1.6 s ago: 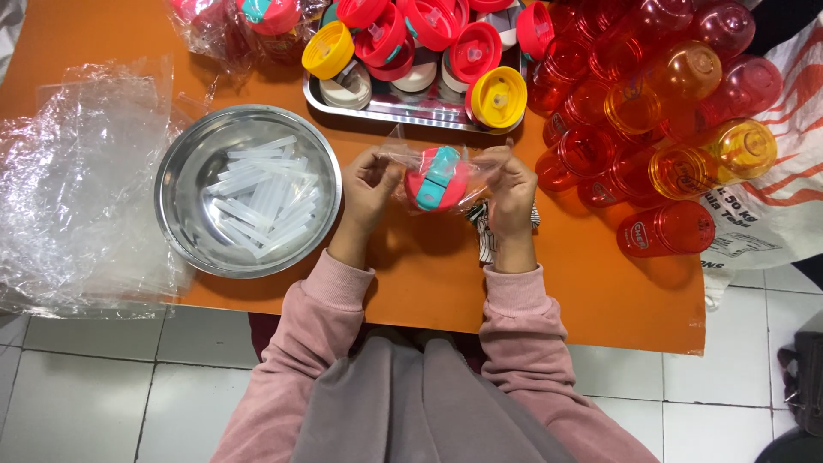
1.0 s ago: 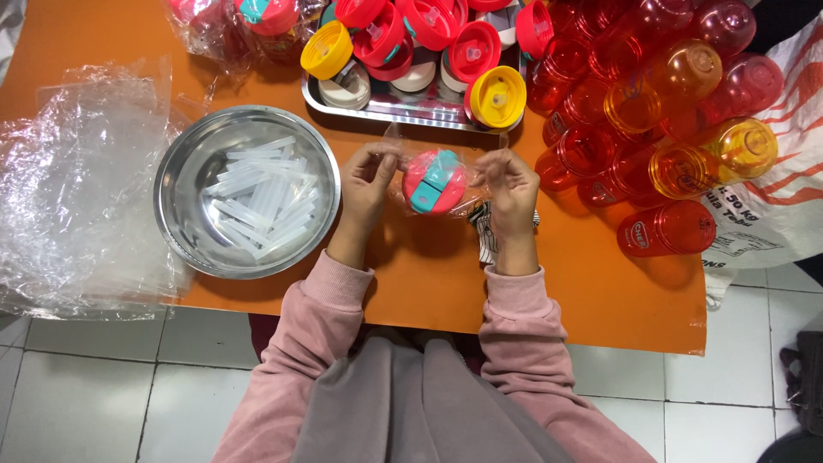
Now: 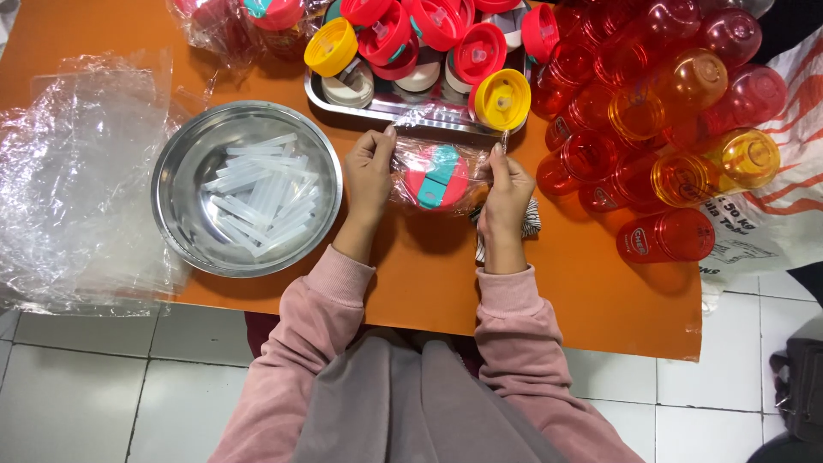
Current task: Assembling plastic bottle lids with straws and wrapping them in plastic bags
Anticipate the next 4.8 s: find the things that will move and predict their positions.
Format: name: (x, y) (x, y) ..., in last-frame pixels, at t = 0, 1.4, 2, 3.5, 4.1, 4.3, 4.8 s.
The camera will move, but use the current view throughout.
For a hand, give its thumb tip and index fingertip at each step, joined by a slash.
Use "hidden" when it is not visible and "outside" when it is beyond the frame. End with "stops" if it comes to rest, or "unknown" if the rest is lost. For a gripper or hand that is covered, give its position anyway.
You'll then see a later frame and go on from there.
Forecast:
plastic-wrapped bottle with red and teal lid: (436, 177) (436, 183) (429, 194) (394, 192) (42, 84) outside outside
left hand: (390, 129)/(391, 154) (391, 140)/(391, 168) (392, 144)/(396, 172) (430, 223)/(357, 154) (185, 126)/(34, 59) (68, 46)/outside outside
right hand: (498, 147)/(485, 169) (478, 168)/(484, 197) (429, 239)/(473, 173) (428, 243)/(422, 222) (299, 134)/(278, 110) (237, 74)/(214, 41) outside

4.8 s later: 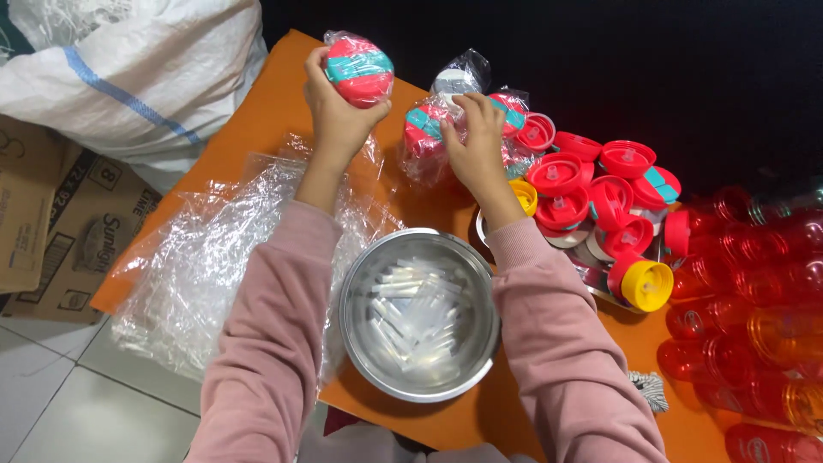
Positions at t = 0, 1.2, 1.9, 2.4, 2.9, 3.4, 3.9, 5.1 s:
plastic-wrapped bottle with red and teal lid: (358, 72) (403, 79) stops
pile of clear plastic bags: (206, 277) (206, 277) (206, 277) (206, 277) (254, 257) (248, 239) (249, 239) (221, 232)
left hand: (389, 104)/(331, 52) (396, 111)/(383, 58) (388, 118)/(351, 51) (326, 164)/(314, 155) (296, 342)/(236, 311) (315, 356)/(270, 323) (317, 355)/(270, 324) (499, 401)/(502, 389)
right hand: (443, 122)/(451, 100) (419, 132)/(437, 93) (423, 130)/(443, 88) (383, 212)/(378, 202) (340, 251)/(341, 223) (333, 231)/(341, 206) (333, 244)/(343, 216) (551, 386)/(556, 349)

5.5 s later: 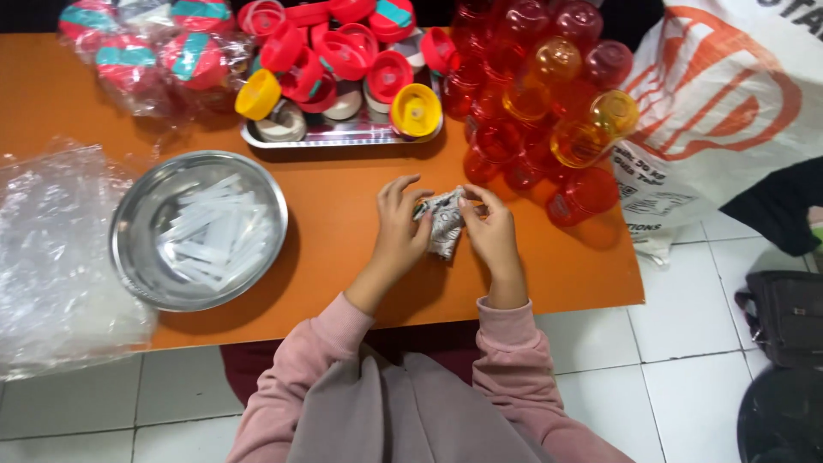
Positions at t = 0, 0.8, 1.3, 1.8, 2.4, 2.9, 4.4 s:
black and white striped cloth: (444, 221) (457, 228) (457, 228) (406, 243) (372, 137) (358, 157) (336, 161)
red translucent bottle without lid: (491, 149) (497, 146) (473, 161) (392, 145) (360, 161) (357, 166) (338, 156)
left hand: (429, 214)/(431, 194) (474, 176)/(468, 130) (483, 190)/(453, 144) (412, 169)/(375, 137) (347, 156)/(365, 136) (339, 157)/(364, 140) (307, 153)/(336, 134)
right hand: (458, 202)/(463, 185) (479, 188)/(492, 187) (480, 203)/(485, 194) (400, 259)/(408, 222) (387, 152)/(369, 126) (369, 169)/(359, 144) (337, 197)/(329, 168)

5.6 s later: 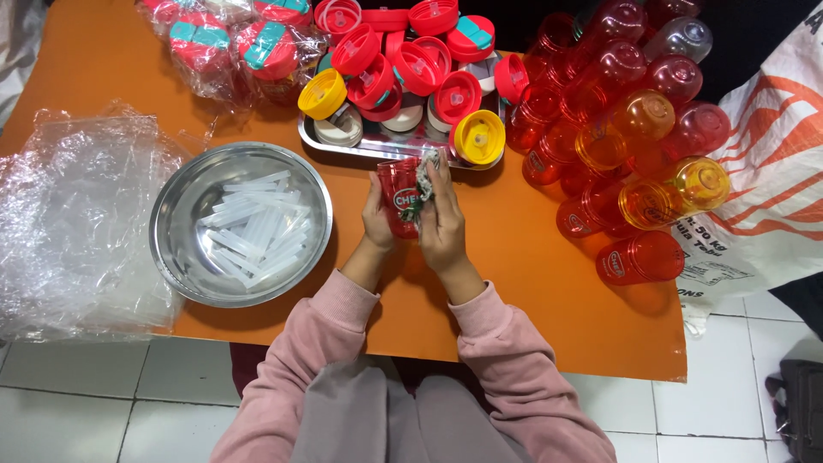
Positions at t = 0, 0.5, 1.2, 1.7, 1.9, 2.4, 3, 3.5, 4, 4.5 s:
black and white striped cloth: (424, 184) (414, 181) (417, 196) (414, 201) (397, 204) (450, 183) (428, 190) (407, 192) (420, 187) (431, 189)
red translucent bottle without lid: (403, 197) (399, 197) (393, 194) (394, 191) (377, 181) (417, 189) (406, 192) (397, 183) (405, 192) (411, 198)
left hand: (375, 174)/(405, 154) (376, 169)/(412, 157) (361, 168)/(394, 157) (361, 171)/(399, 157) (341, 174)/(378, 150) (379, 178)/(398, 156) (376, 178)/(415, 166) (382, 182)/(401, 163) (397, 183)/(414, 172) (411, 194)/(418, 170)
right hand: (429, 200)/(427, 165) (421, 197)/(414, 160) (419, 216)/(418, 174) (415, 225)/(413, 177) (386, 232)/(395, 193) (455, 209)/(459, 173) (423, 211)/(430, 182) (403, 210)/(402, 182) (418, 201)/(414, 174) (426, 203)/(432, 172)

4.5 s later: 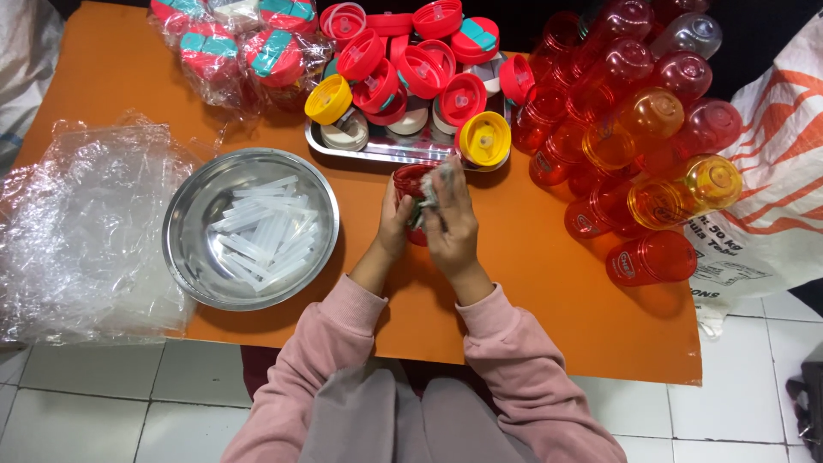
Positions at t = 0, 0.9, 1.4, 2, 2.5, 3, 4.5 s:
black and white striped cloth: (433, 190) (429, 194) (403, 194) (402, 194) (390, 200) (401, 198) (441, 191)
red translucent bottle without lid: (414, 199) (399, 191) (389, 181) (400, 181) (385, 174) (402, 180) (415, 200)
left hand: (414, 196)/(421, 172) (353, 169)/(402, 155) (361, 170)/(394, 159) (375, 175)/(412, 165) (357, 174)/(401, 163) (367, 175)/(412, 166) (385, 183)/(412, 161)
right hand: (429, 204)/(434, 173) (425, 203)/(427, 180) (397, 217)/(392, 197) (406, 215)/(398, 195) (396, 222)/(379, 203) (401, 221)/(394, 196) (443, 201)/(439, 177)

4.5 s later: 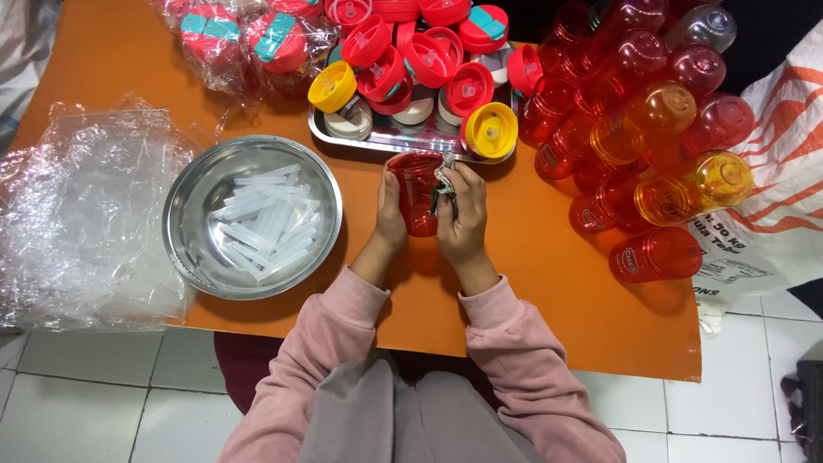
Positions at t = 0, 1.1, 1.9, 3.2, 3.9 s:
black and white striped cloth: (445, 184) (453, 181) (452, 183) (461, 175) (430, 174)
red translucent bottle without lid: (418, 193) (425, 195) (425, 195) (425, 172) (413, 151)
left hand: (388, 175)/(416, 153) (408, 177)/(422, 153) (409, 175)/(420, 153) (388, 160)/(425, 152) (378, 159)/(419, 147)
right hand: (447, 194)/(443, 170) (455, 191)/(453, 171) (449, 191)/(447, 174) (460, 201)/(468, 162) (429, 204)/(418, 180)

